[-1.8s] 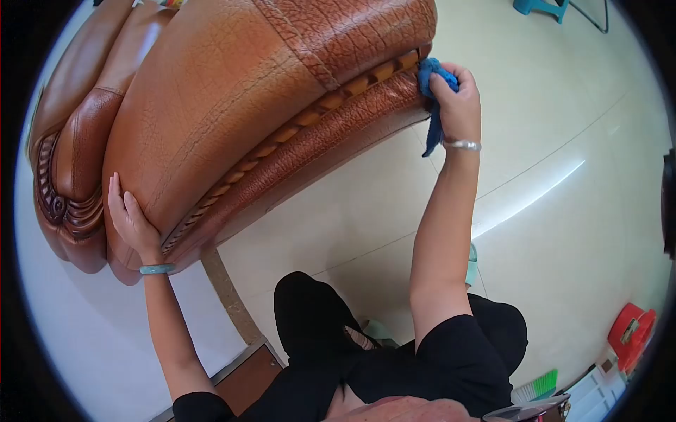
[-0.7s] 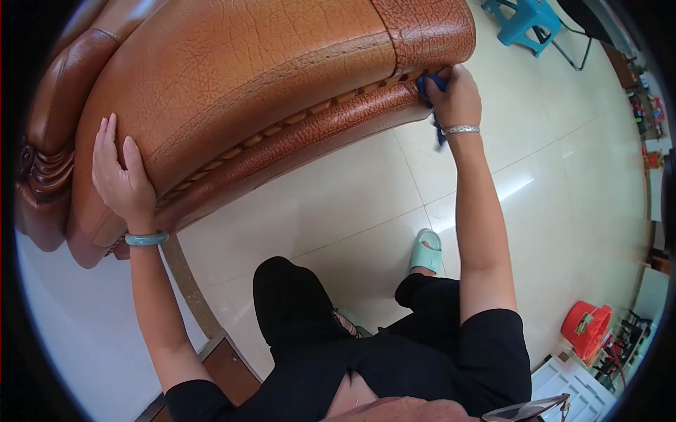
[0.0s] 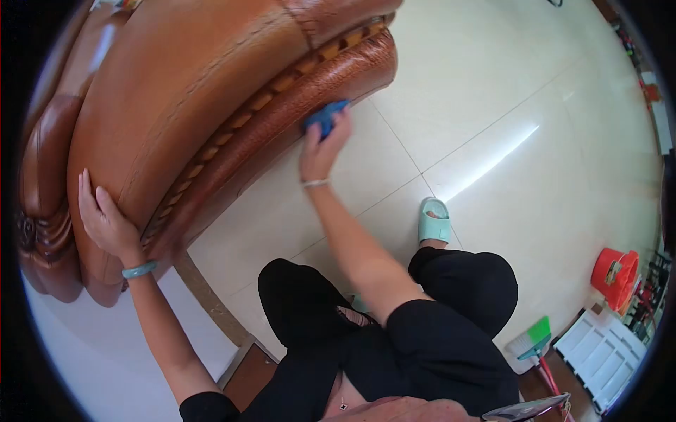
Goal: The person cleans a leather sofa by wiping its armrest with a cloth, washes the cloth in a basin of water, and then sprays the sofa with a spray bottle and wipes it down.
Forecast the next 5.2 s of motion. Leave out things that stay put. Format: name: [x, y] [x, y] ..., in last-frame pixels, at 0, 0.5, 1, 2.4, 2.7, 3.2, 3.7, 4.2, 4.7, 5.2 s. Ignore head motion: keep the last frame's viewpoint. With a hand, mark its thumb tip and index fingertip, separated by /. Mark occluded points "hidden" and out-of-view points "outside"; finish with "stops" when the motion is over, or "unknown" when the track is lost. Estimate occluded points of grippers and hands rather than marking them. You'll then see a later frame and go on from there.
blue cloth: [325, 118] [345, 114] [376, 75] [340, 67] [325, 76] [320, 81] [323, 72] [297, 88] [299, 102] [280, 110]
left hand: [96, 189]/[85, 168] [97, 190]/[87, 169] [95, 193]/[85, 171] [95, 195]/[85, 172] [94, 196]/[84, 172] [93, 196]/[85, 174] [94, 198]/[86, 176] [94, 198]/[85, 176] stops
right hand: [316, 124]/[341, 110] [347, 112]/[347, 113] [362, 77]/[386, 65] [341, 65]/[351, 56] [317, 74]/[329, 61] [310, 82]/[326, 67] [317, 75]/[324, 63] [291, 89]/[297, 77] [298, 102]/[303, 94] [276, 107]/[283, 99]

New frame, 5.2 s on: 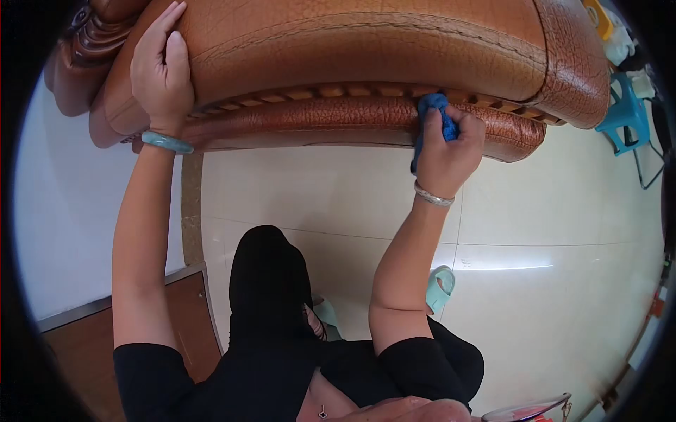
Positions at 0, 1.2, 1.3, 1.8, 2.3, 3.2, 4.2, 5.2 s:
blue cloth: [434, 117] [373, 118] [375, 117] [365, 132] [346, 122] [324, 128] [300, 175] [343, 141]
left hand: [171, 34]/[182, 5] [165, 41]/[163, 17] [165, 41]/[163, 18] [163, 40]/[159, 20] [164, 40]/[157, 21] [162, 43]/[157, 23] [234, 160]/[213, 131] [317, 102]/[340, 104]
right hand: [433, 111]/[445, 111] [374, 107]/[388, 107] [376, 101]/[389, 103] [366, 108]/[384, 108] [350, 104]/[367, 109] [324, 106]/[339, 110] [295, 139]/[298, 142] [340, 128]/[346, 131]

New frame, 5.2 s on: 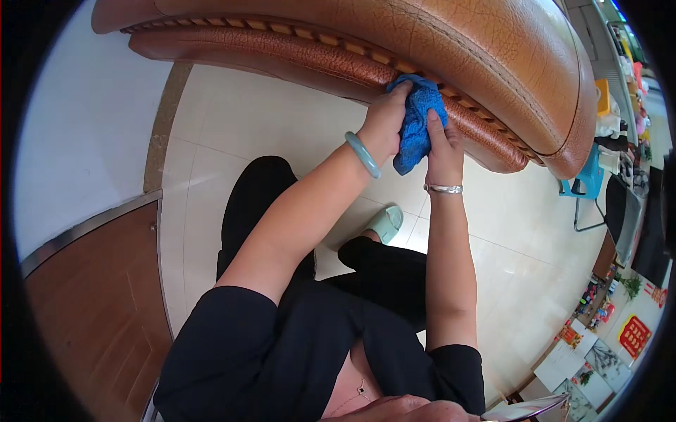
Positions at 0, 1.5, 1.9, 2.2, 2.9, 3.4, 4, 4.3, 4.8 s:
blue cloth: [417, 119] [391, 99] [386, 93] [365, 84] [393, 104] [372, 92] [322, 56] [321, 64] [300, 58]
left hand: [407, 79]/[421, 89] [368, 60]/[391, 63] [361, 55]/[380, 58] [345, 50]/[363, 53] [371, 65]/[391, 71] [351, 58]/[367, 62] [322, 41]/[308, 53] [315, 50]/[306, 55] [296, 49]/[283, 40]
right hand: [429, 112]/[422, 112] [432, 104]/[427, 106] [436, 103]/[431, 106] [436, 102]/[431, 106] [437, 102]/[430, 106] [437, 99]/[431, 106] stops

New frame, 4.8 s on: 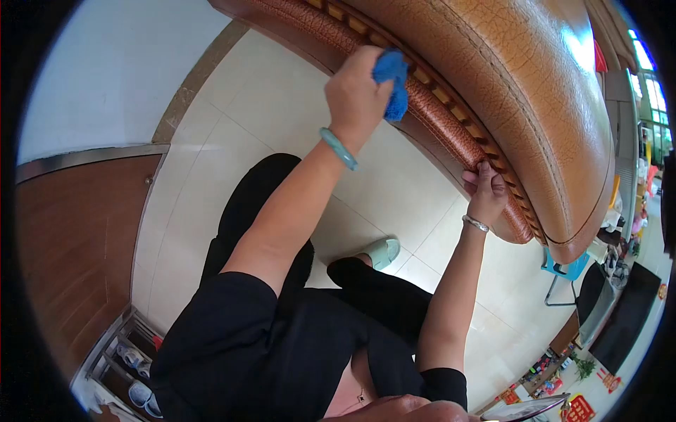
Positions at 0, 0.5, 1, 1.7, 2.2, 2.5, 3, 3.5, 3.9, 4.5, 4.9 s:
blue cloth: [393, 82] [386, 78] [382, 82] [361, 68] [349, 58] [349, 46] [346, 50] [333, 54] [321, 33] [307, 33] [307, 27]
left hand: [392, 72]/[384, 57] [381, 74]/[373, 56] [376, 74]/[370, 58] [360, 56]/[353, 40] [348, 43]/[328, 34] [349, 24]/[333, 15] [342, 28]/[329, 21] [326, 27]/[314, 20] [321, 10]/[306, 3] [301, 8]/[286, 4] [298, 0]/[284, 4]

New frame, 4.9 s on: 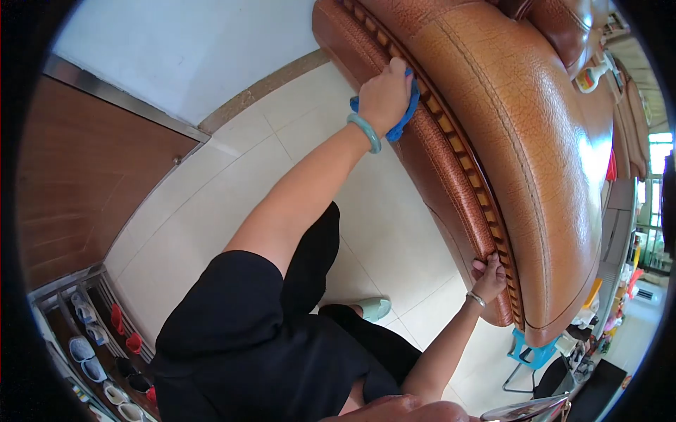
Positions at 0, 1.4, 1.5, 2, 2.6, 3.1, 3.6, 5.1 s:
blue cloth: [406, 105] [378, 76] [374, 66] [368, 65] [355, 51] [346, 42] [336, 30] [488, 272]
left hand: [408, 78]/[395, 75] [379, 49]/[366, 45] [374, 36]/[360, 33] [367, 39]/[358, 33] [355, 25]/[344, 21] [343, 15]/[333, 11] [336, 6]/[326, 1] [498, 269]/[493, 266]
right hand: [496, 253]/[488, 259] [496, 253]/[487, 259] [496, 253]/[488, 258] [497, 254]/[488, 258] [497, 254]/[487, 259] [497, 255]/[488, 260] [496, 256]/[488, 260] [487, 272]/[490, 274]

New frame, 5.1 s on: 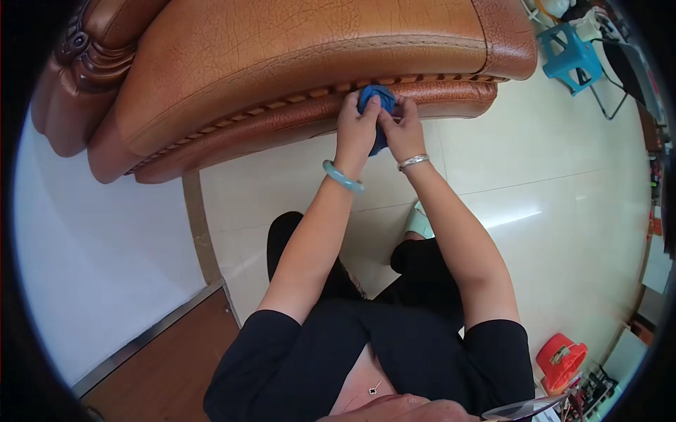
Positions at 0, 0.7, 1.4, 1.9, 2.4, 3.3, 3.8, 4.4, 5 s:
blue cloth: [378, 105] [394, 111] [365, 97] [481, 91] [484, 102] [483, 90] [505, 62] [501, 26] outside
left hand: [372, 96]/[373, 97] [393, 87]/[393, 93] [330, 13]/[337, 4] [335, 17]/[347, 9] [332, 21]/[349, 7] [321, 26]/[329, 15] outside outside outside
right hand: [377, 107]/[391, 100] [404, 93]/[408, 97] [356, 105]/[362, 91] [503, 86]/[515, 82] [488, 88]/[483, 83] [484, 87]/[479, 81] [505, 55]/[491, 50] [500, 22]/[485, 17] outside

